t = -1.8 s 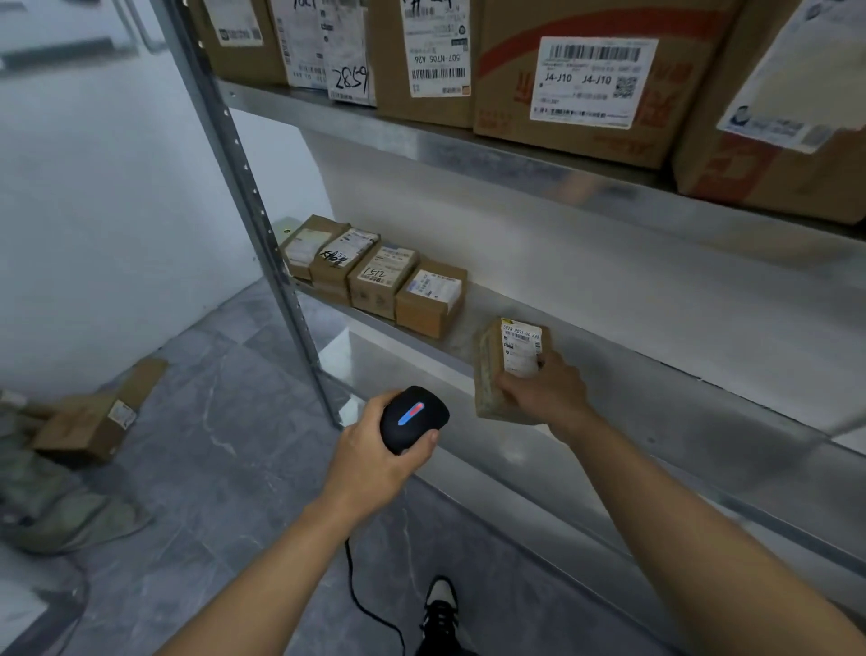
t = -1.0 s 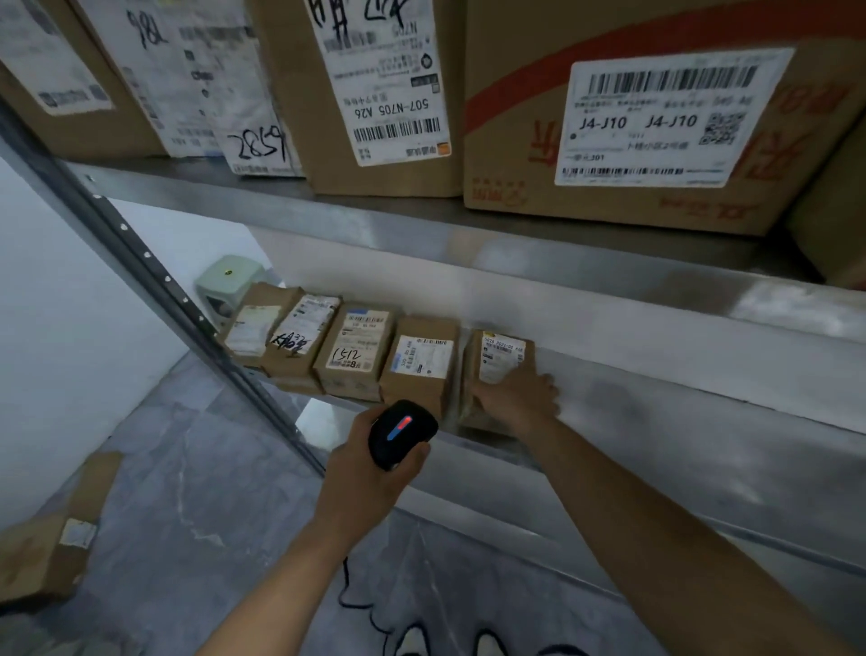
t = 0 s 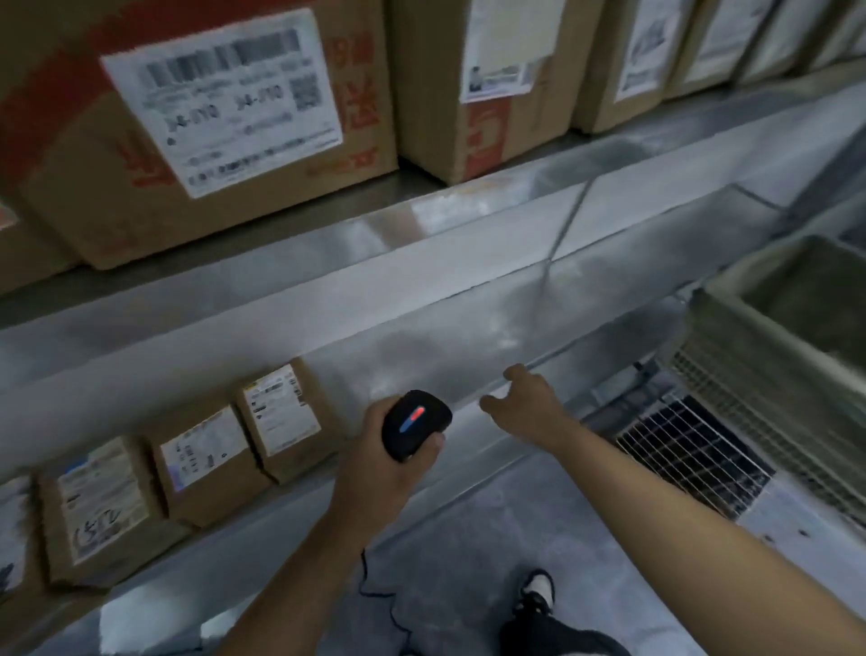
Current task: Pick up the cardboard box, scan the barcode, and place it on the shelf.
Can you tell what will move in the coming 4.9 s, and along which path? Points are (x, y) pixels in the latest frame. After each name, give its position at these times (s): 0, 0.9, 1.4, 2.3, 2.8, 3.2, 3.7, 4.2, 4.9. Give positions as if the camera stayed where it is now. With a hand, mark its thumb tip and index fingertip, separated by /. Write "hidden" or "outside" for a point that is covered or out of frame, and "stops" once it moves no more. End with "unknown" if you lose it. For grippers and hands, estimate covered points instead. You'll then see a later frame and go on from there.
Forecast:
black corded barcode scanner: (414, 423) (795, 344) (863, 313) outside (863, 319) (862, 314) outside (857, 254) (838, 241)
larger cardboard box with white label: hidden (840, 385) (840, 385) (840, 385) (847, 384) (864, 371) outside outside (836, 257)
left hand: (440, 437)/(407, 402) (812, 366)/(799, 329) outside outside outside/(862, 313) outside/(860, 307) outside outside/(861, 243) (858, 261)/(833, 223)
right hand: (480, 397)/(506, 377) (829, 398)/(848, 405) outside (843, 371)/outside (795, 368)/(858, 402) (812, 363)/outside (843, 343)/outside outside outside/(865, 244)

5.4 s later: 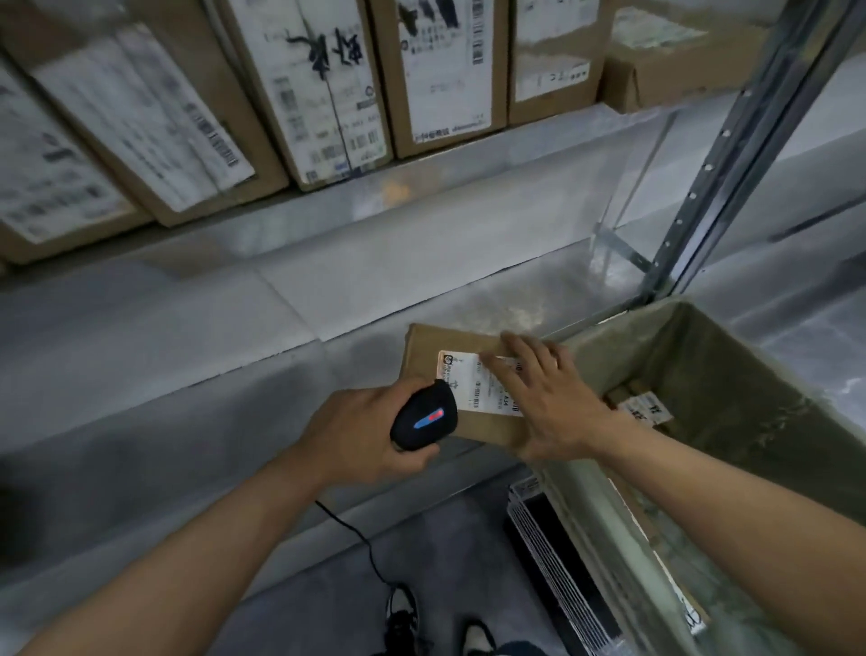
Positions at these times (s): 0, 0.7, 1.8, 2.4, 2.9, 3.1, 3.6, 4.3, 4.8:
black corded barcode scanner: (425, 417) (204, 563) outside outside outside outside outside outside (296, 523)
larger cardboard box with white label: (468, 384) (269, 474) outside outside outside outside outside outside hidden
left hand: (434, 451)/(432, 381) (222, 607)/(206, 513) outside outside outside outside outside outside (300, 569)/(306, 494)
right hand: (514, 463)/(493, 354) (361, 523)/(299, 422) outside outside/(1, 506) outside/(32, 470) outside/(34, 465) outside/(14, 489) (107, 518)/(158, 464) (397, 560)/(457, 525)

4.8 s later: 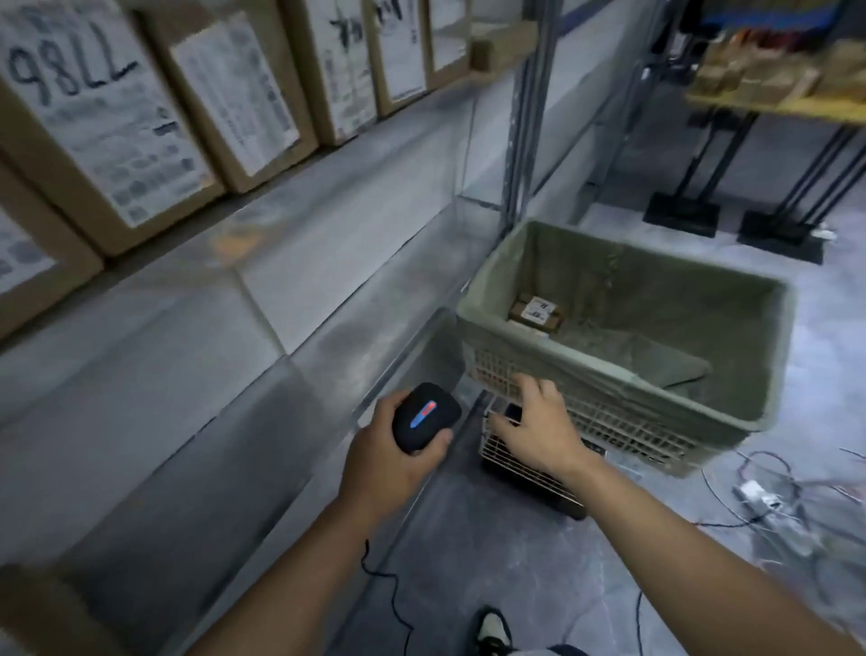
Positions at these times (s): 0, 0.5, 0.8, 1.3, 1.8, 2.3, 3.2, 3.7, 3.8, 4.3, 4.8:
black corded barcode scanner: (425, 415) (547, 342) (543, 306) (528, 273) (534, 269) (531, 267) (538, 251) (524, 240) (521, 237) (536, 249) (546, 253)
small cardboard box with dark stripe: (537, 314) (537, 314) (537, 314) (537, 314) (537, 314) (537, 311) (566, 265) (552, 241) (551, 240) (561, 243) (551, 243)
left hand: (450, 438)/(418, 395) (566, 361)/(540, 325) (555, 323)/(542, 293) (537, 286)/(525, 266) (544, 277)/(531, 261) (542, 272)/(526, 262) (551, 259)/(534, 243) (541, 250)/(522, 230) (540, 245)/(517, 225) (556, 259)/(533, 238) (565, 263)/(541, 242)
right hand: (495, 417)/(513, 378) (609, 377)/(632, 354) (609, 343)/(631, 326) (581, 311)/(599, 297) (551, 312)/(561, 297) (545, 326)/(549, 304) (576, 287)/(582, 252) (565, 273)/(572, 224) (564, 273)/(571, 223) (573, 273)/(581, 226) (570, 269)/(573, 222)

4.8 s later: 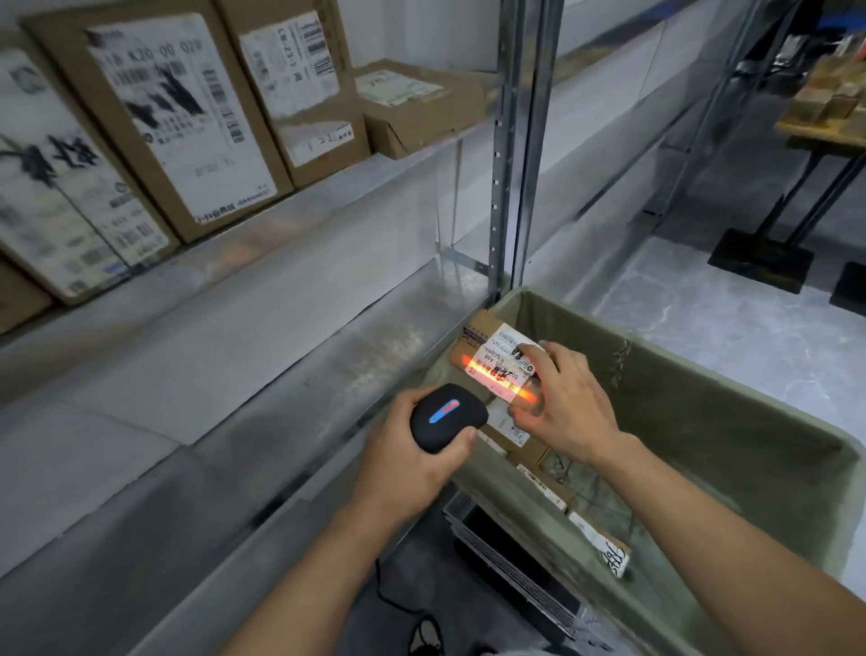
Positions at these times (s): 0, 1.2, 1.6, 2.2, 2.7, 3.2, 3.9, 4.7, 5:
black corded barcode scanner: (447, 417) outside outside outside outside outside (280, 533) (462, 415) (478, 407)
small cardboard box with dark stripe: (499, 361) (186, 525) outside outside outside outside stops
left hand: (471, 434)/(443, 399) outside outside outside outside outside (304, 542)/(276, 514) (477, 427)/(461, 403) (491, 421)/(477, 397)
right hand: (511, 410)/(526, 344) (203, 589)/(204, 498) outside/(8, 639) outside outside outside (353, 488)/(389, 461) (551, 444)/(575, 433) (554, 444)/(583, 439)

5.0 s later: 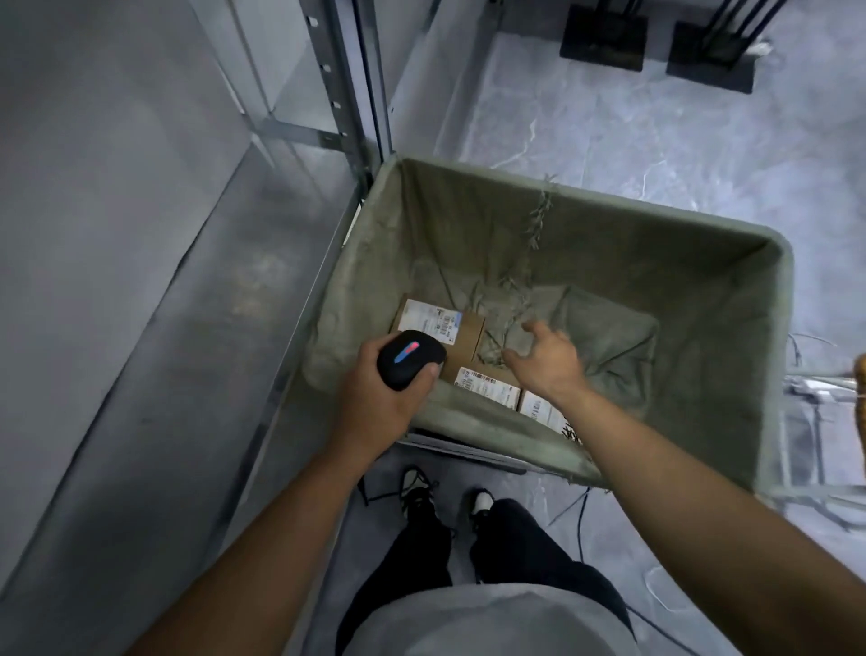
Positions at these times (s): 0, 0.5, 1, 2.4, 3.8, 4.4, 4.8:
black corded barcode scanner: (409, 357) (406, 333) (402, 332) (379, 328) outside outside outside
flat cardboard box with blue-marked label: (437, 327) (437, 327) (434, 326) (449, 265) (227, 528) outside outside
left hand: (432, 370)/(402, 343) (427, 341)/(402, 318) (424, 340)/(399, 320) (410, 332)/(372, 312) outside outside outside
right hand: (502, 350)/(526, 327) (463, 335)/(476, 314) (453, 339)/(452, 306) (483, 284)/(471, 229) (311, 542)/(251, 469) outside outside

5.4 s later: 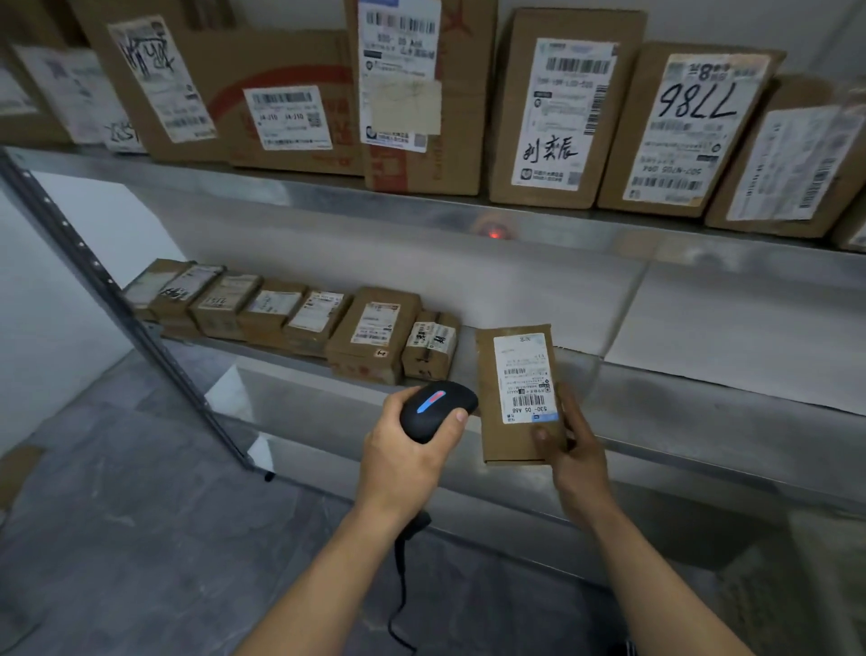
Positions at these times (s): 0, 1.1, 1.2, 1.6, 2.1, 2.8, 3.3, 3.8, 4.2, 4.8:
black corded barcode scanner: (436, 408) (393, 380) (394, 381) (455, 401) (689, 479) outside outside outside outside outside
flat cardboard box with blue-marked label: (521, 392) (478, 361) (477, 361) (481, 367) (481, 367) hidden hidden hidden hidden hidden
left hand: (461, 410)/(431, 392) (412, 380)/(391, 367) (412, 381)/(392, 369) (473, 407)/(457, 389) (717, 502)/(689, 465) outside outside outside outside outside
right hand: (533, 422)/(554, 384) (496, 386)/(494, 354) (489, 381)/(489, 356) (535, 400)/(544, 381) (738, 531)/(754, 501) outside outside outside outside outside

